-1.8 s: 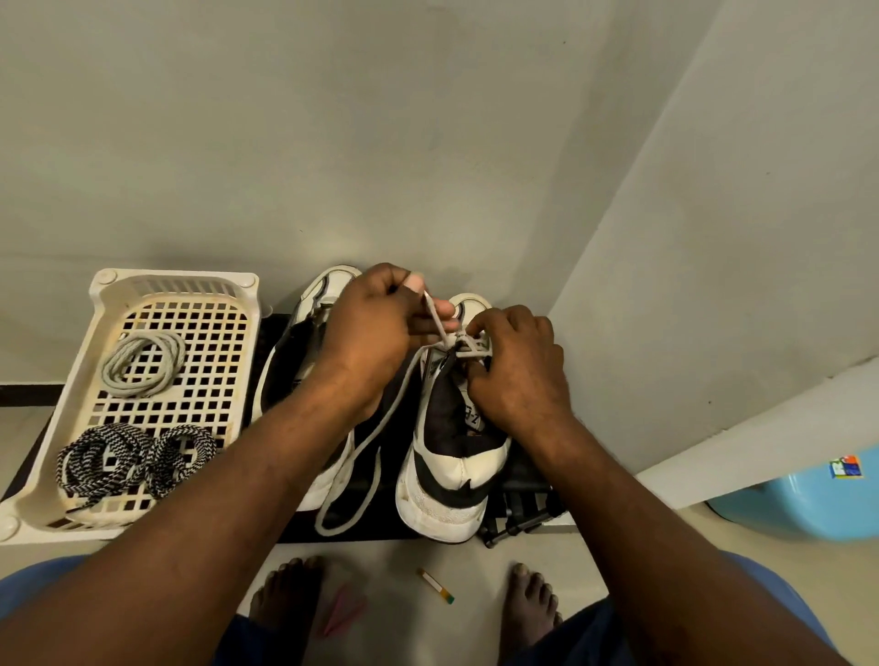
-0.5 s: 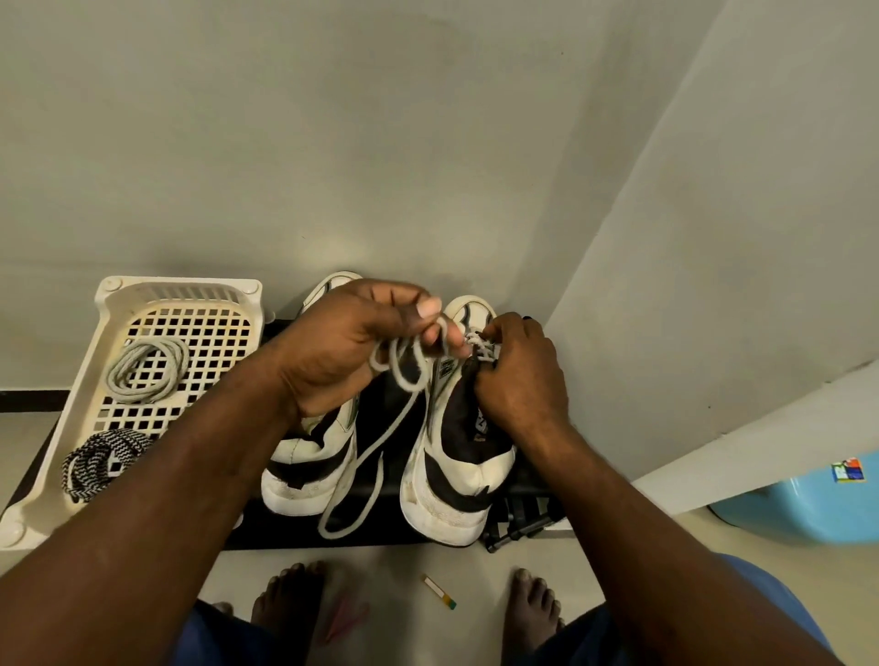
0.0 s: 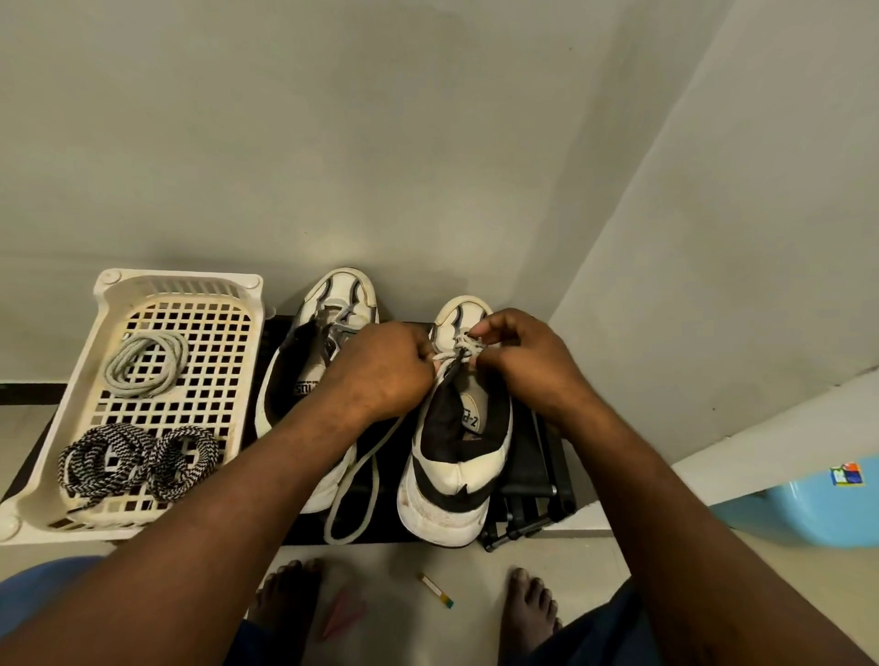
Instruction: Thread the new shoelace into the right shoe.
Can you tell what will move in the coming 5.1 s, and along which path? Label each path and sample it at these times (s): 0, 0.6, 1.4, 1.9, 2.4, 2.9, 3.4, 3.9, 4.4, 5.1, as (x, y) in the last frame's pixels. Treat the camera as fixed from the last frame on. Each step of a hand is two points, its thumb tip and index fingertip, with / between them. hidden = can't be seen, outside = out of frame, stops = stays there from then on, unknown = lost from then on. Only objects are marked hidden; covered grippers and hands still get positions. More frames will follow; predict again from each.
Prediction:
light grey shoelace: (446, 357) (440, 360) (468, 330) (474, 335) (487, 363) (495, 366) (488, 363) (491, 358) (513, 347) (524, 355)
left hand: (435, 356)/(435, 367) (439, 286)/(449, 297) (466, 329)/(471, 312) (460, 326)/(469, 321) (478, 352)/(484, 346) (487, 355)/(487, 351) (489, 359)/(488, 354) (486, 350)/(479, 351) (478, 372)/(473, 340) (469, 365)/(434, 311)
right hand: (478, 353)/(478, 332) (453, 316)/(467, 298) (481, 318)/(477, 315) (495, 316)/(495, 310) (514, 378)/(505, 374) (515, 383)/(505, 371) (508, 372)/(500, 367) (508, 353)/(498, 358) (573, 307)/(569, 303) (604, 272)/(598, 292)

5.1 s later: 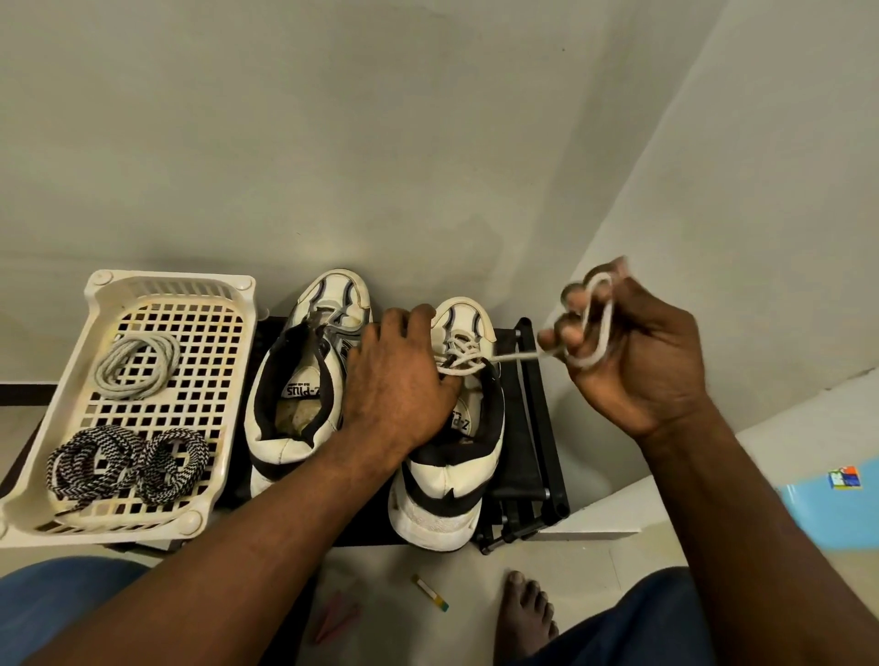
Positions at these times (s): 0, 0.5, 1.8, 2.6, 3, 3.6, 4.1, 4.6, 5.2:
white and black sneaker: (455, 433) (451, 433) (444, 398) stops
light grey shoelace: (515, 357) (509, 329) (449, 325) (445, 325) (467, 350) (454, 317) (453, 324) (453, 324) (452, 335)
left hand: (462, 366)/(427, 312) (459, 361)/(433, 343) (445, 329)/(417, 326) (411, 316)/(422, 300) (481, 316)/(478, 316) (440, 313)/(449, 310) (437, 317)/(439, 319) (430, 314)/(429, 316) (440, 344)/(432, 344)
right hand: (595, 273)/(589, 294) (536, 307)/(529, 334) (477, 326)/(476, 335) (500, 310)/(478, 304) (475, 311)/(473, 308) (463, 318)/(458, 315) (472, 317)/(472, 313) (465, 328)/(457, 311) (460, 340)/(460, 339)

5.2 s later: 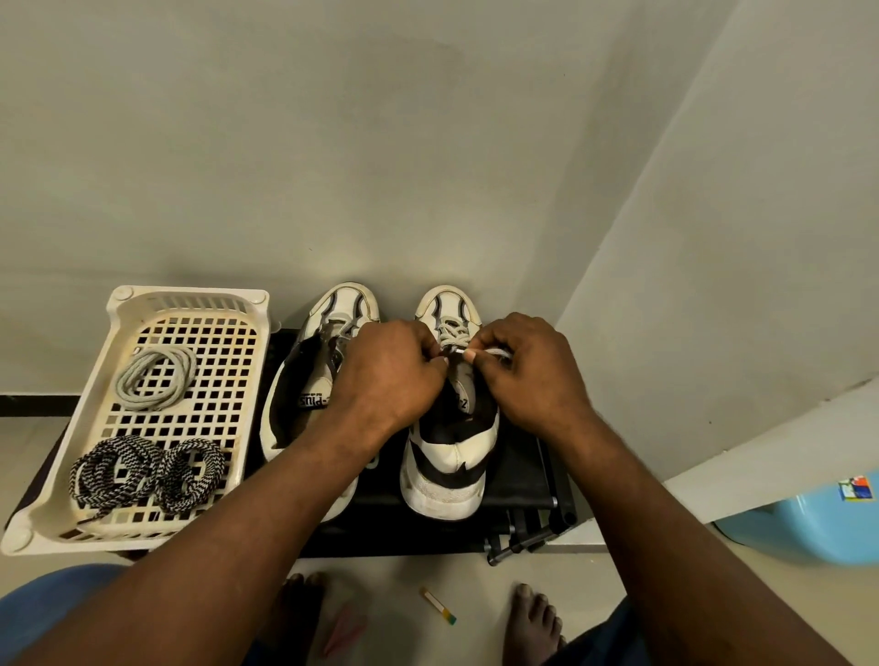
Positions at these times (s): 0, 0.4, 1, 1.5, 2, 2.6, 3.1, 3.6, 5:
light grey shoelace: (460, 347) (449, 355) (443, 341) (434, 345) (449, 353) (434, 355) (438, 357) (424, 354) (472, 354)
left hand: (448, 356)/(440, 356) (433, 353)/(435, 362) (429, 345)/(437, 349) (384, 292)/(400, 297) (435, 350)/(429, 354) (443, 299)/(419, 358) (430, 329)/(420, 346) (439, 288)/(447, 265) (464, 346)/(466, 347)
right hand: (467, 352)/(468, 351) (454, 359)/(454, 353) (453, 357)/(451, 353) (464, 367)/(473, 334) (465, 361)/(478, 341) (463, 357)/(478, 333) (477, 351)/(479, 330) (420, 332)/(451, 309) (489, 365)/(492, 363)

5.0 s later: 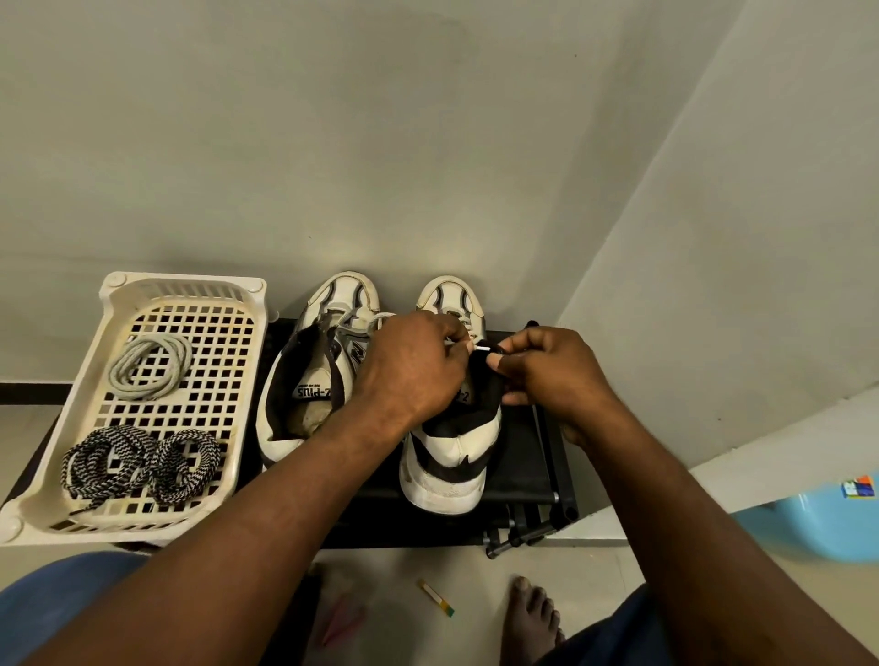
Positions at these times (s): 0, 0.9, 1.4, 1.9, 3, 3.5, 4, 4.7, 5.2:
left hand: (468, 338)/(469, 339) (477, 344)/(477, 337) (481, 340)/(477, 339) (476, 346)/(477, 341) (476, 343)/(476, 346) (479, 346)/(479, 347) (484, 343)/(484, 340) stops
right hand: (493, 358)/(496, 355) (503, 361)/(496, 354) (509, 348)/(492, 347) (504, 343)/(492, 350) (489, 341)/(499, 352) (502, 330)/(510, 349) (508, 351)/(500, 348) (511, 333)/(508, 335) (511, 330)/(502, 331)

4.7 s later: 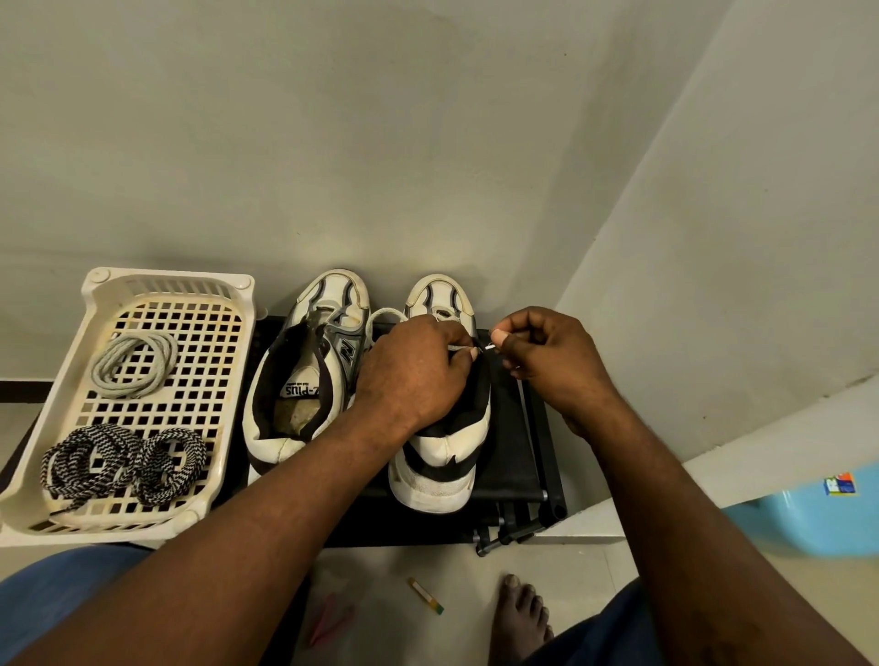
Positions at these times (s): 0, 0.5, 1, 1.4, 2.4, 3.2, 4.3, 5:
light grey shoelace: (471, 347) (472, 348) (473, 348) (489, 342) (494, 345) (499, 352) (478, 342) (489, 304)
left hand: (471, 340)/(471, 338) (474, 343)/(475, 338) (470, 341)/(470, 340) (457, 358)/(466, 333) (459, 362)/(415, 313) (458, 369)/(413, 368) (424, 282)/(449, 288) outside
right hand: (499, 331)/(495, 333) (499, 328)/(490, 329) (493, 325)/(495, 342) (551, 288)/(541, 298) (573, 274)/(564, 291) (544, 296)/(550, 310) (537, 297)/(511, 325) (604, 36)/(564, 10)

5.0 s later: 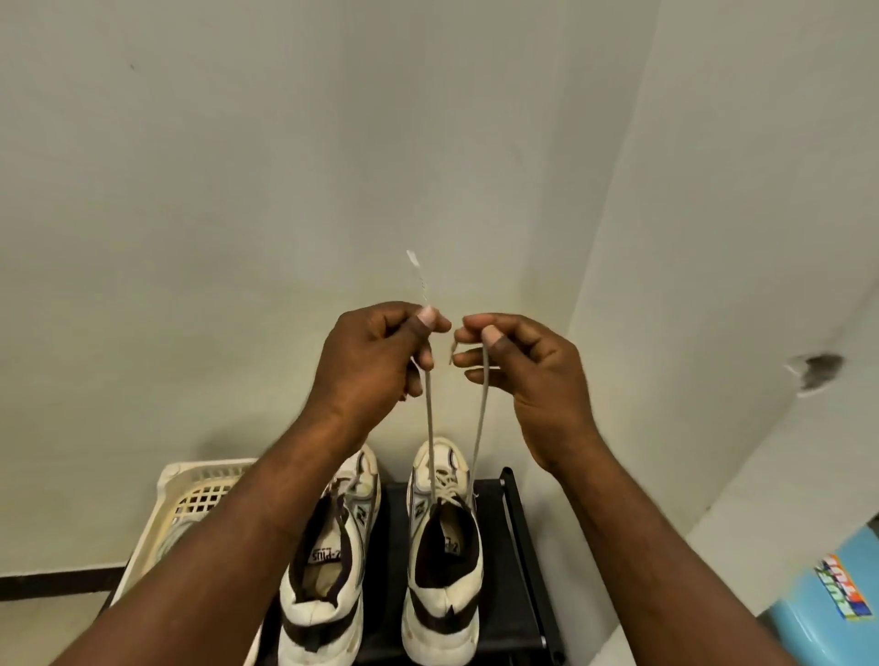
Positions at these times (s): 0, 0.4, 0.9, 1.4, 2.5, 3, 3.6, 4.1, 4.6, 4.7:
light grey shoelace: (453, 481) (453, 472) (443, 475) (445, 469) (446, 525) (444, 496) stops
left hand: (425, 308)/(444, 324) (447, 297)/(443, 293) (450, 349)/(449, 349) (446, 465)/(440, 464) (425, 544)/(413, 545) (389, 500)/(382, 488) (437, 500)/(435, 497) (421, 499)/(415, 525) (435, 464)/(443, 463) (435, 456)/(442, 460)
right hand: (494, 333)/(472, 323) (484, 310)/(494, 287) (464, 362)/(464, 348) (456, 459)/(452, 453) (476, 540)/(498, 558) (512, 505)/(528, 519) (464, 497)/(471, 496) (481, 488)/(485, 511) (482, 440)/(470, 455) (483, 437)/(469, 452)

